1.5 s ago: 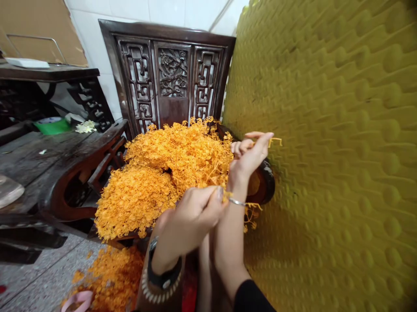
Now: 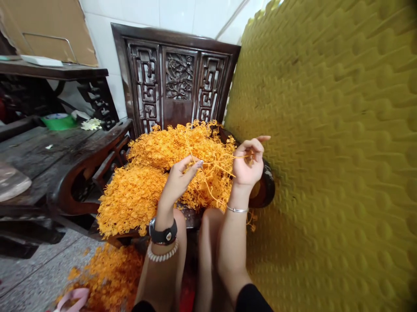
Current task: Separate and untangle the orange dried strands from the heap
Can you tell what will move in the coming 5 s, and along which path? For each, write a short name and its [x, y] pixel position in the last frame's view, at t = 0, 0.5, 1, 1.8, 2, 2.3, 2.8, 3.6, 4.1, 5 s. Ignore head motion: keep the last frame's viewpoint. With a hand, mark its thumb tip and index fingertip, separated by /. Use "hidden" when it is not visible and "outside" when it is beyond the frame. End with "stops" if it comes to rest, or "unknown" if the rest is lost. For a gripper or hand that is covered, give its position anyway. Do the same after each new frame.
thin bare orange branching stem: [218, 167] [296, 210] hidden hidden hidden hidden hidden hidden hidden hidden
orange sprig with flower clusters: hidden hidden hidden [237, 145] [249, 139] [346, 94] [265, 141] [200, 152] [220, 154] [213, 159]
left hand: [202, 163]/[201, 168] [132, 164]/[133, 167] [137, 169]/[136, 174] [214, 177]/[207, 164] [229, 185]/[222, 170] [233, 198]/[228, 186] [253, 155]/[245, 136] [190, 137]/[192, 136] [215, 152]/[212, 147] [210, 137]/[216, 141]
right hand: [257, 148]/[257, 148] [393, 256]/[346, 264] [247, 280]/[262, 299] [246, 142]/[244, 146] [271, 126]/[268, 133] outside/[414, 89] [282, 122]/[278, 146] [207, 154]/[209, 143] [222, 142]/[222, 150] [213, 149]/[215, 165]

